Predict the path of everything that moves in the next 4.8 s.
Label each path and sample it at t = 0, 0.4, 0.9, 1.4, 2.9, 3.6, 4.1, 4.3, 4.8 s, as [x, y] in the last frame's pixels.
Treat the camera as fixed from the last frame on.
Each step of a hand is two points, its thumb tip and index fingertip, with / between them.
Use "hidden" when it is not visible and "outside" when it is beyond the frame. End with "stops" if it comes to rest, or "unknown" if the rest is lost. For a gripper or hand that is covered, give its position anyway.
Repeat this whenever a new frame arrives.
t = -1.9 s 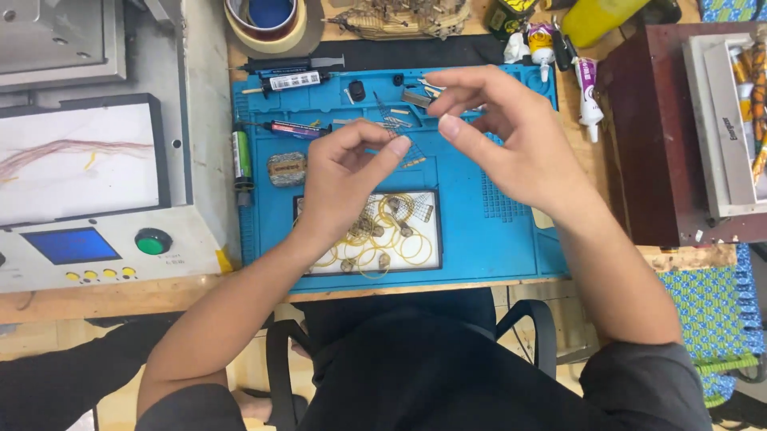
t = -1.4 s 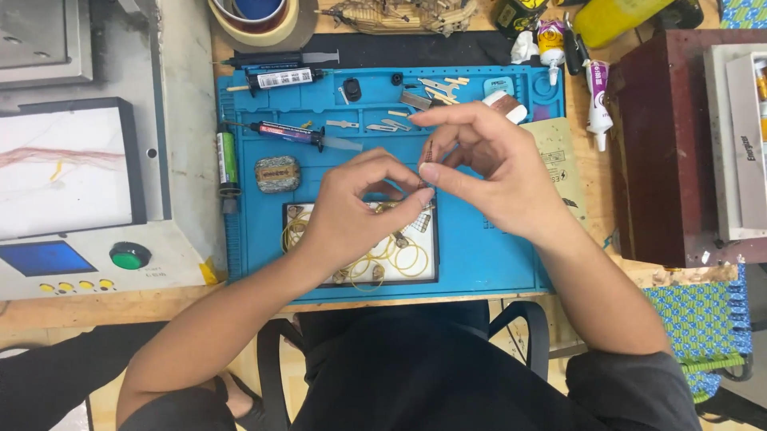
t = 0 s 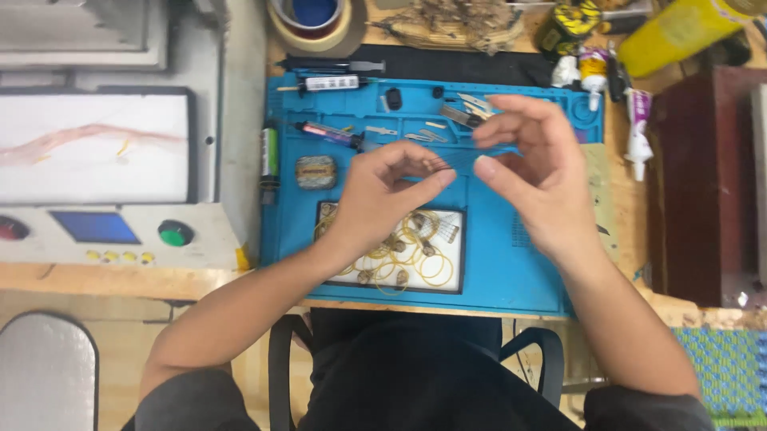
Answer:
triangular black mesh net with wooden base: [439, 164] [423, 147] [467, 156] [495, 144] [514, 190] [524, 246] [505, 242] [506, 238] [519, 204]
left hand: [448, 176]/[444, 174] [426, 165]/[429, 157] [444, 173]/[447, 166] [449, 176]/[450, 165] [462, 210]/[460, 193] [452, 234]/[472, 220] [462, 237]/[475, 227] [463, 236]/[475, 227] [463, 219]/[465, 198]
right hand: [478, 159]/[495, 105] [514, 137]/[529, 89] [460, 176]/[462, 155] [478, 159]/[483, 158] [468, 221]/[481, 167] [499, 255]/[505, 228] [507, 258]/[516, 248] [508, 257]/[520, 239] [480, 226]/[499, 179]

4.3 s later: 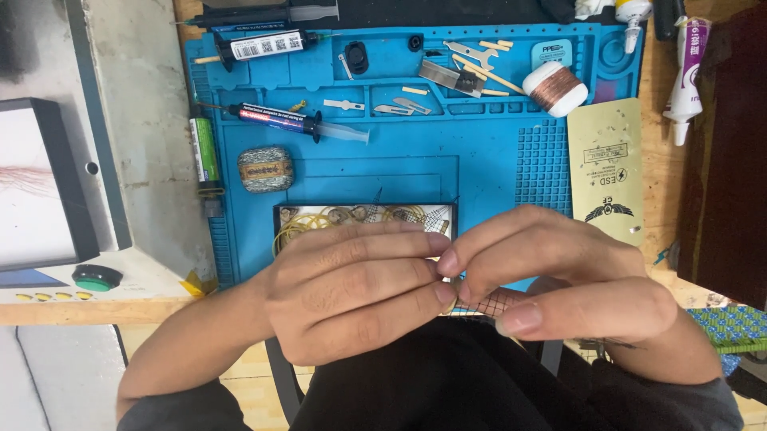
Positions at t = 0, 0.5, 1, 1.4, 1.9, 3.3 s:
triangular black mesh net with wooden base: [495, 304] [515, 245] [505, 219] [499, 201] [503, 203] [492, 190]
left hand: [433, 305]/[451, 290] [439, 261]/[439, 237] [432, 239]/[429, 219] [431, 234]/[424, 217] [430, 231]/[424, 214] [431, 224]/[426, 215]
right hand: [498, 319]/[514, 312] [463, 266]/[486, 216] [449, 251]/[489, 162] [447, 247]/[480, 147] [447, 233]/[491, 157] [440, 233]/[484, 140]

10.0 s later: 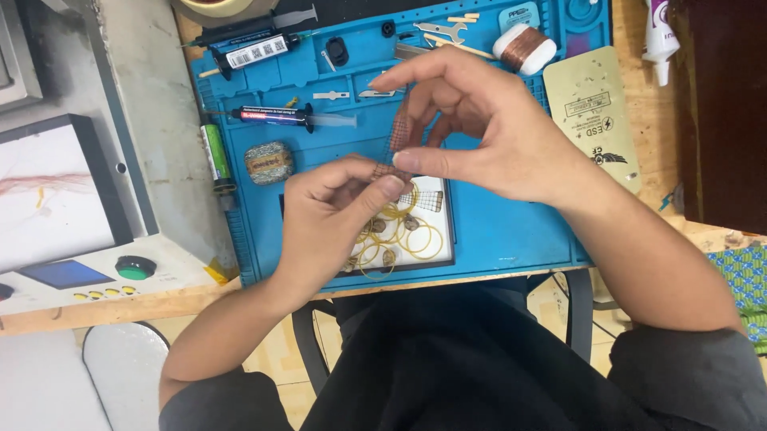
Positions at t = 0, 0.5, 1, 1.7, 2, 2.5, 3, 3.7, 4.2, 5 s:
triangular black mesh net with wooden base: [399, 134] [418, 127] [417, 126] [409, 128] [410, 130] [419, 119] [408, 126] [377, 143] [360, 138] [353, 136]
long thin wooden stick: [461, 47] [461, 47] [461, 47] [461, 47] [461, 47] [461, 47] [461, 47] [461, 47] [461, 47] [404, 139]
left hand: [397, 182]/[403, 180] [412, 194]/[414, 174] [401, 187]/[399, 173] [394, 184]/[390, 172] [392, 183]/[388, 174] [385, 197]/[390, 190] [366, 229]/[373, 230] [398, 189]/[389, 151] [374, 179]/[372, 144] [356, 162]/[362, 147]
right hand: [397, 163]/[380, 90] [413, 141]/[399, 70] [408, 142]/[393, 76] [403, 168]/[385, 85] [410, 146]/[391, 77] [417, 131]/[449, 129] [418, 142]/[429, 143] [396, 162]/[399, 163] [468, 53]/[469, 32] [422, 141]/[412, 132]

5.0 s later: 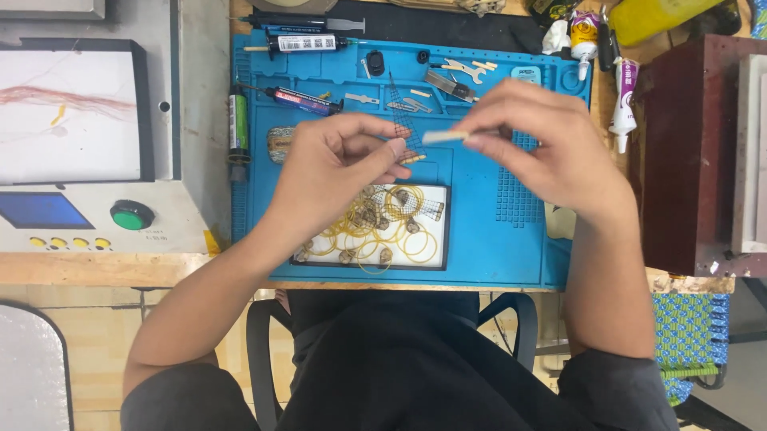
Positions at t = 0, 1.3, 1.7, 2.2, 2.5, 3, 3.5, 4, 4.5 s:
triangular black mesh net with wooden base: [404, 126] [408, 126] [408, 123] [418, 133] [416, 127] [409, 124] stops
long thin wooden stick: [453, 135] [443, 163] [453, 158] [575, 44] [526, 65] [490, 91] [475, 116] [459, 123] [494, 87]
left hand: [403, 148]/[406, 139] [408, 155]/[415, 143] [408, 154]/[413, 141] [413, 155]/[415, 153] [408, 149]/[408, 147] [403, 142]/[403, 143] stops
right hand: [465, 141]/[457, 133] [444, 170]/[442, 159] [453, 162]/[453, 157] [584, 36]/[561, 29] [513, 70]/[526, 66] [489, 93]/[491, 47] [463, 122]/[470, 87] [455, 134]/[446, 123] [496, 88]/[486, 75]

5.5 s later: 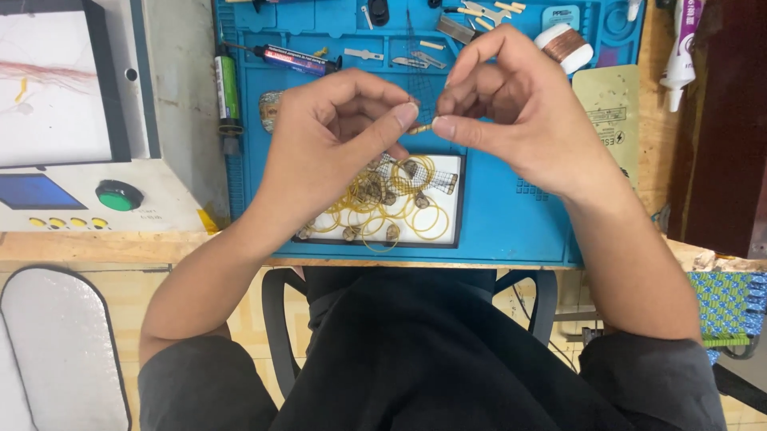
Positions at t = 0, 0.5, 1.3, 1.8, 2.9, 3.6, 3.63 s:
triangular black mesh net with wooden base: [419, 86] [434, 82] [428, 87] [424, 84] [422, 95] [433, 122] [434, 124]
left hand: [414, 117]/[411, 111] [400, 161]/[375, 170] [416, 184]/[401, 182] [418, 144]/[417, 133] [411, 138]/[411, 141] [417, 159]/[414, 161] [417, 163]/[414, 163]
right hand: [437, 126]/[455, 81] [444, 106]/[455, 62] [444, 112]/[445, 74] [446, 118]/[442, 81] [558, 11]/outside [518, 49]/[520, 15] [518, 49]/[520, 15]

